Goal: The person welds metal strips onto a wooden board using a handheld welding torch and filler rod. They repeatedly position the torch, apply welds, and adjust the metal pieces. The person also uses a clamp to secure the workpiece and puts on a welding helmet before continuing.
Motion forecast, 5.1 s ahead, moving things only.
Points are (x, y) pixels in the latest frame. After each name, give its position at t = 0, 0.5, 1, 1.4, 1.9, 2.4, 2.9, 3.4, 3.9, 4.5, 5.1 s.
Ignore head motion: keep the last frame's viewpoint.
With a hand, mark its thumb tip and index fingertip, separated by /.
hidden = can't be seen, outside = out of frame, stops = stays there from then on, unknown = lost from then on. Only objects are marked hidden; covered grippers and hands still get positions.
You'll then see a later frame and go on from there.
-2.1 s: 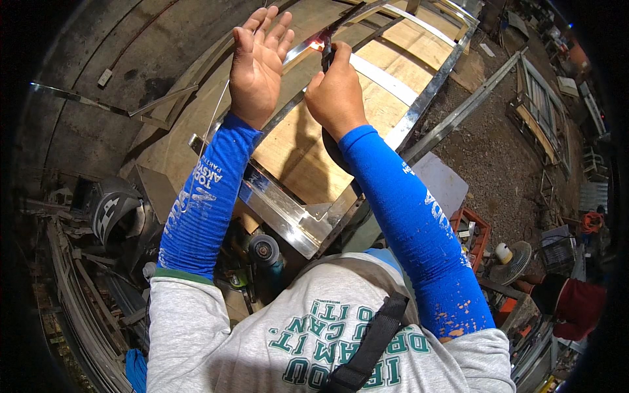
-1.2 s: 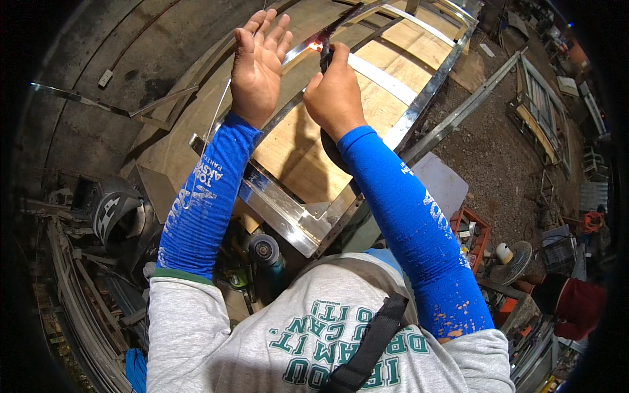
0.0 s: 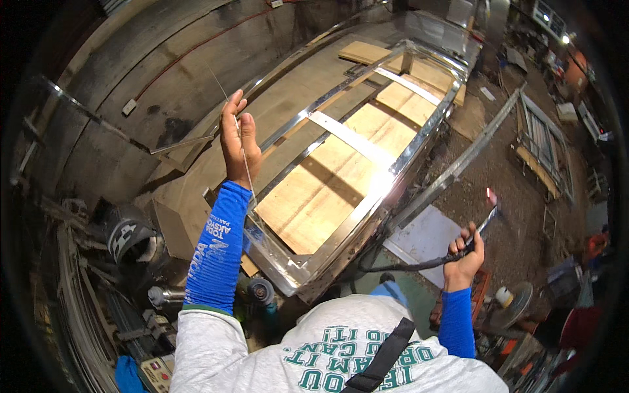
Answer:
black TIG welding torch with pink nozzle: (477, 234) (464, 208) (467, 185) (464, 173) (448, 98) (418, 46) (336, 68) (335, 89) (335, 97) stops
thin metal filler rod: (241, 142) (186, 273) (165, 270) (140, 267) (94, 256) (263, 149) (229, 126) (238, 120) stops
left hand: (246, 114)/(240, 93) (172, 242)/(157, 230) (232, 306)/(220, 290) (181, 284)/(165, 273) (106, 203)/(148, 219) (298, 160)/(298, 178) (248, 113)/(258, 120) (256, 109)/(267, 116) stops
right hand: (479, 232)/(472, 225) (460, 214)/(456, 209) (463, 196)/(458, 189) (464, 184)/(461, 181) (450, 124)/(447, 118) (431, 69)/(421, 57) (343, 73)/(339, 55) (347, 95)/(336, 81) (349, 101)/(336, 87) stops

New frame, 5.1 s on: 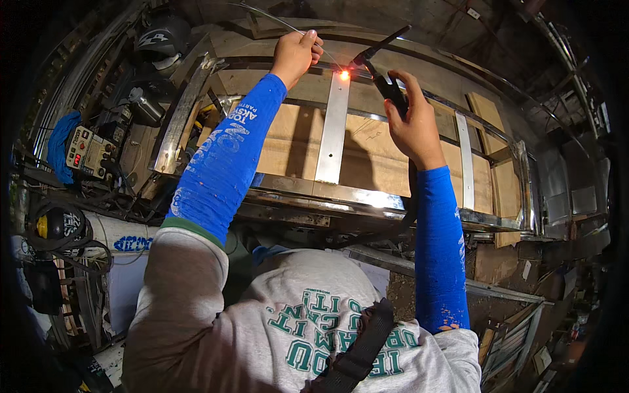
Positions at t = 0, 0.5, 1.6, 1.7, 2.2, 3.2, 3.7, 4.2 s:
black TIG welding torch with pink nozzle: (383, 84) (383, 86) (379, 90) (380, 90) (382, 86) (385, 85) (419, 100) (434, 135)
thin metal filler rod: (293, 28) (294, 29) (290, 32) (291, 32) (292, 29) (274, 14) (146, 22) (111, 97)
left hand: (313, 31)/(321, 45) (313, 31)/(320, 45) (313, 34)/(319, 46) (312, 34)/(319, 47) (312, 31)/(320, 44) (299, 14)/(310, 23) (130, 25)/(148, 21) (98, 104)/(110, 95)
right hand: (390, 102)/(395, 74) (389, 101)/(394, 75) (387, 112)/(388, 82) (387, 114)/(388, 84) (388, 102)/(393, 75) (389, 104)/(396, 75) (416, 123)/(435, 104) (427, 158)/(451, 142)

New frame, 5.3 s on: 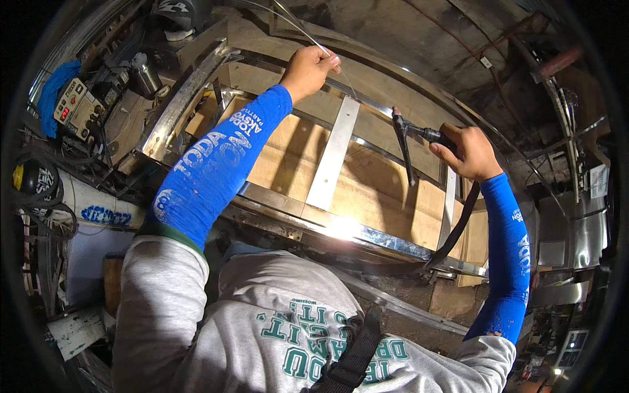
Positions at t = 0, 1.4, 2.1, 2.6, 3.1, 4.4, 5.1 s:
black TIG welding torch with pink nozzle: (425, 134) (392, 125) (391, 126) (391, 126) (393, 127) (402, 141) (392, 130)
left hand: (336, 59)/(336, 66) (344, 63)/(344, 68) (345, 64)/(345, 68) (344, 65)/(346, 70) (345, 66)/(346, 69) (335, 52)/(336, 54) (347, 69)/(346, 72)
right hand: (431, 151)/(447, 146) (396, 138)/(406, 136) (394, 137)/(404, 134) (394, 136)/(399, 128) (394, 139)/(403, 133) (405, 158)/(418, 149) (393, 141)/(404, 139)

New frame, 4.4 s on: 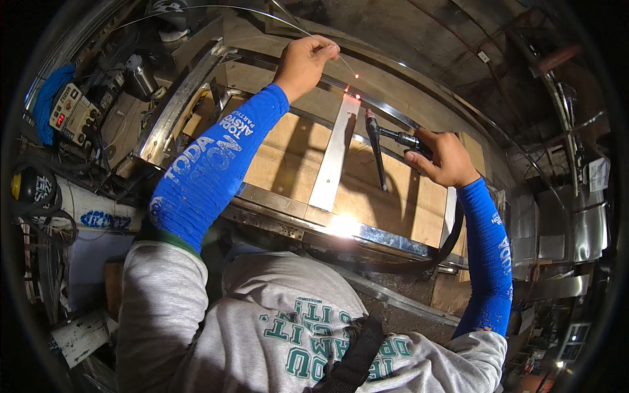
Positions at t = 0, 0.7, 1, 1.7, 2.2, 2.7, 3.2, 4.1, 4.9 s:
black TIG welding torch with pink nozzle: (403, 139) (392, 127) (391, 124) (391, 123) (389, 125) (389, 123) (413, 111) (477, 321) (264, 202)
thin metal filler rod: (306, 32) (323, 42) (324, 43) (327, 43) (328, 45) (327, 45) outside hidden hidden
left hand: (334, 49)/(335, 51) (346, 66)/(345, 69) (346, 65)/(345, 68) (346, 65)/(347, 67) (346, 64)/(347, 68) (345, 64)/(347, 67) outside/(323, 2) (230, 3)/(244, 9) (262, 142)/(288, 114)
right hand: (406, 156)/(419, 146) (394, 139)/(404, 136) (393, 135)/(402, 134) (394, 131)/(406, 132) (392, 137)/(400, 132) (393, 134)/(400, 131) (424, 139)/(424, 119) (439, 349)/(445, 337) (281, 252)/(301, 216)

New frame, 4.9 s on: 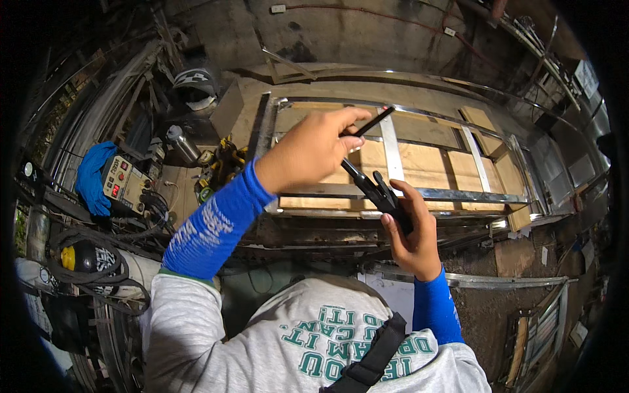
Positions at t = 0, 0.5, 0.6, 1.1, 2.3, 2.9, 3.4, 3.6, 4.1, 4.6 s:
black TIG welding torch with pink nozzle: (368, 185) (413, 168) (414, 165) (404, 160) (380, 191) (393, 188) (400, 184) (405, 183) (455, 166) (440, 162)
left hand: (358, 145)/(365, 125) (417, 129)/(413, 131) (421, 128)/(412, 123) (401, 122)/(395, 109) (199, 198)/(204, 198) (325, 176)/(321, 142) (350, 162)/(349, 144) (354, 162)/(352, 143) (354, 192)/(344, 147) (266, 223)/(251, 196)
right hand: (389, 215)/(395, 183) (437, 193)/(445, 170) (436, 191)/(443, 169) (423, 185)/(429, 162) (384, 214)/(401, 195) (392, 217)/(414, 199) (403, 218)/(424, 198) (410, 215)/(430, 195) (454, 176)/(471, 162) (445, 173)/(457, 162)

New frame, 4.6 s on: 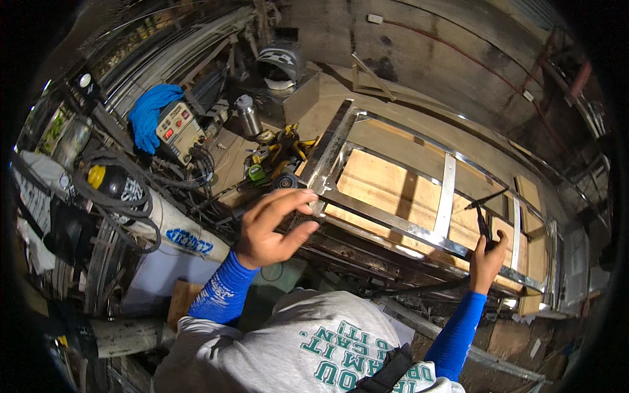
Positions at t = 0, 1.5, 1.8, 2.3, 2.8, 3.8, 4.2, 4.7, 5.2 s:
black welding helmet with white graphics: (281, 67) (277, 60) (270, 27) (312, 10) (349, 66) (327, 110) (422, 140) (369, 244) (378, 251)
left hand: (314, 223)/(312, 194) (256, 50)/(256, 50) (238, 33)/(241, 27) (264, 75)/(270, 70) (307, 146)/(282, 137) (319, 205)/(316, 189) (339, 247)/(333, 226) (295, 327)/(245, 165) (309, 333)/(328, 247)
right hand: (485, 238)/(499, 231) (506, 271)/(529, 265) (494, 204)/(517, 190) (368, 43)/(404, 4) outside (378, 324)/(400, 278) unknown

